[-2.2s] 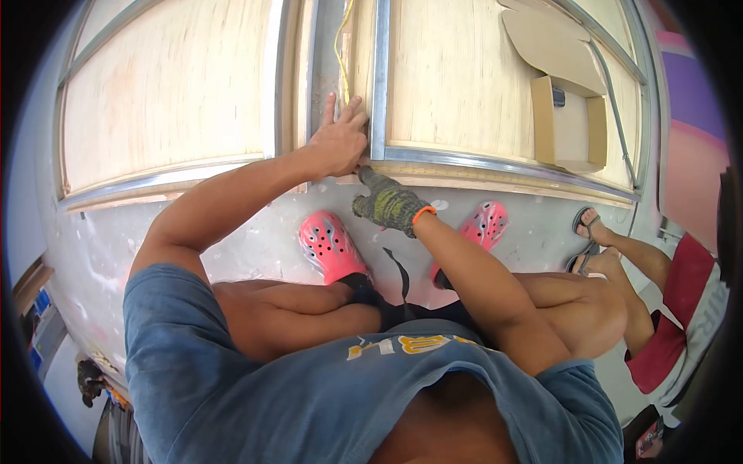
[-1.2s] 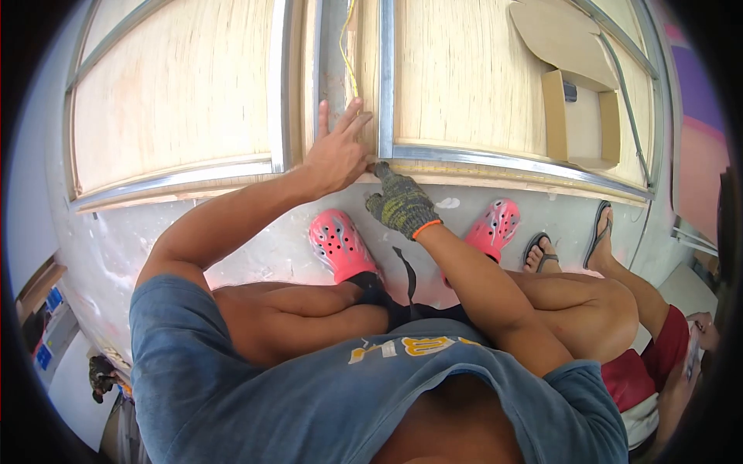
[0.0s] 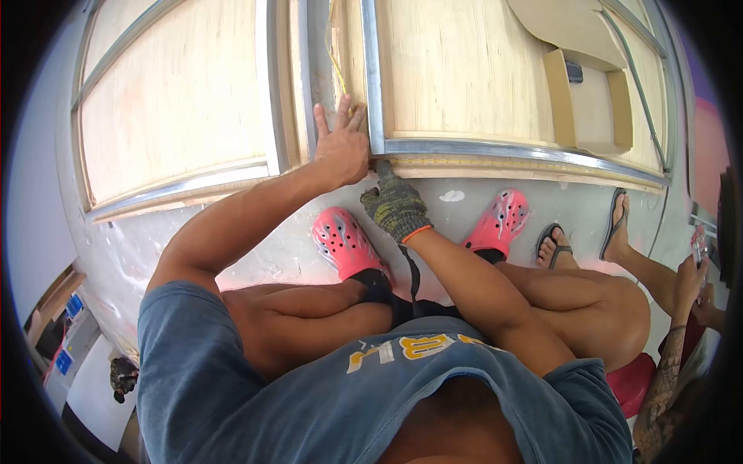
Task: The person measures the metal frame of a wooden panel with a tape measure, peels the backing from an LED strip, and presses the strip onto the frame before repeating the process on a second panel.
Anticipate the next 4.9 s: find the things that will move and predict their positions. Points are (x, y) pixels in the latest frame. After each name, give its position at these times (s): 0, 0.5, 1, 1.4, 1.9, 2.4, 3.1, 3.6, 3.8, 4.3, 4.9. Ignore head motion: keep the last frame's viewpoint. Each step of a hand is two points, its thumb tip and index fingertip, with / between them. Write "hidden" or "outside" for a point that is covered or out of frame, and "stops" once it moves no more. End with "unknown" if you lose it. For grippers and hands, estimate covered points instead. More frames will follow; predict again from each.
yellow LED strip: (340, 78) (343, 82) (344, 86) (346, 89) (346, 87) (348, 87) (350, 78) (351, 73) (353, 74) (353, 71) (357, 91)
left hand: (361, 155)/(352, 139) (356, 162)/(349, 159) (352, 168)/(358, 164) (352, 168)/(363, 163) (353, 168)/(362, 160) (346, 151)/(353, 127) (351, 33)/(344, 34) (352, 26)/(348, 23) stops
right hand: (373, 192)/(379, 168) (369, 193)/(374, 163) (366, 194)/(369, 167) (360, 188)/(363, 163) (361, 194)/(369, 156) (363, 196)/(365, 154) (355, 196)/(362, 155) (353, 200)/(361, 157) (351, 196)/(361, 155) (338, 174)/(364, 124) (333, 109)/(337, 96)

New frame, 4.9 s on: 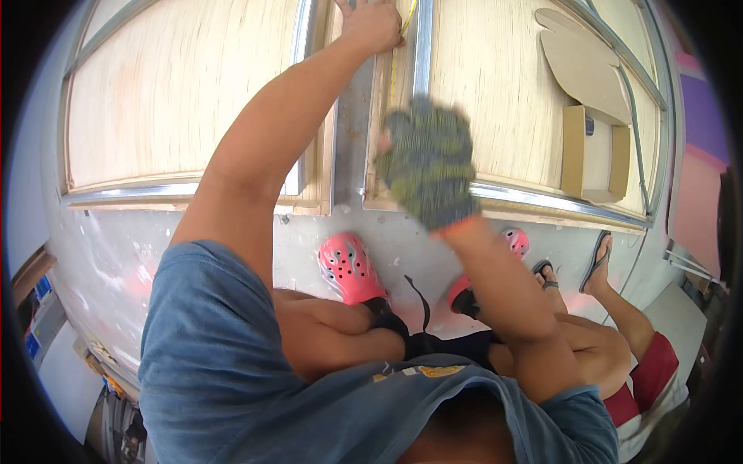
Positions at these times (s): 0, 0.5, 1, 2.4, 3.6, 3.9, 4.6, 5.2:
yellow LED strip: (392, 116) (391, 132) (393, 91) (401, 40) (411, 46) (406, 48) (407, 46) (404, 52)
right hand: (390, 142)/(396, 128) (399, 80)/(405, 49) (377, 211)/(380, 189) (391, 80)/(398, 52) (377, 196)/(391, 186) (380, 197)/(388, 193) (380, 186)/(380, 186) (380, 192)/(382, 181)

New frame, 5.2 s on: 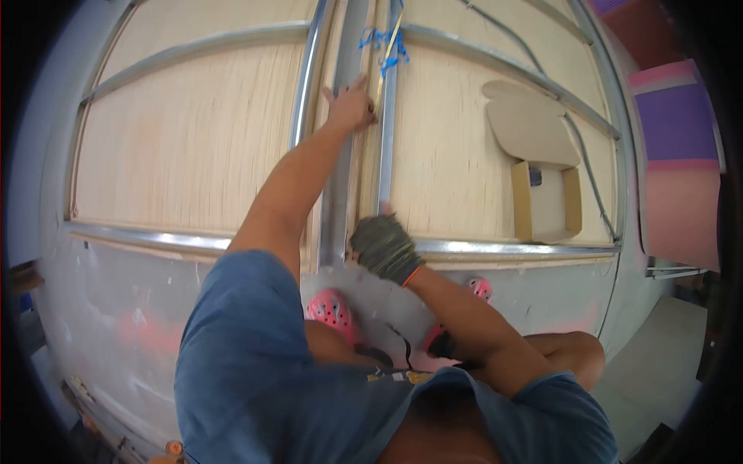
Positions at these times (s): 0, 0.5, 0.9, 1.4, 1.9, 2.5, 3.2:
left hand: (373, 122)/(370, 114) (374, 114)/(369, 107) (374, 109)/(370, 104) (372, 106)/(368, 99) (371, 126)/(365, 118) (368, 144)/(366, 132) (361, 204)/(355, 198)
right hand: (357, 252)/(358, 244) (412, 215)/(422, 197) (411, 216)/(420, 207) (412, 215)/(421, 207) (411, 216)/(420, 210) (414, 216)/(422, 213) (410, 219)/(416, 216)

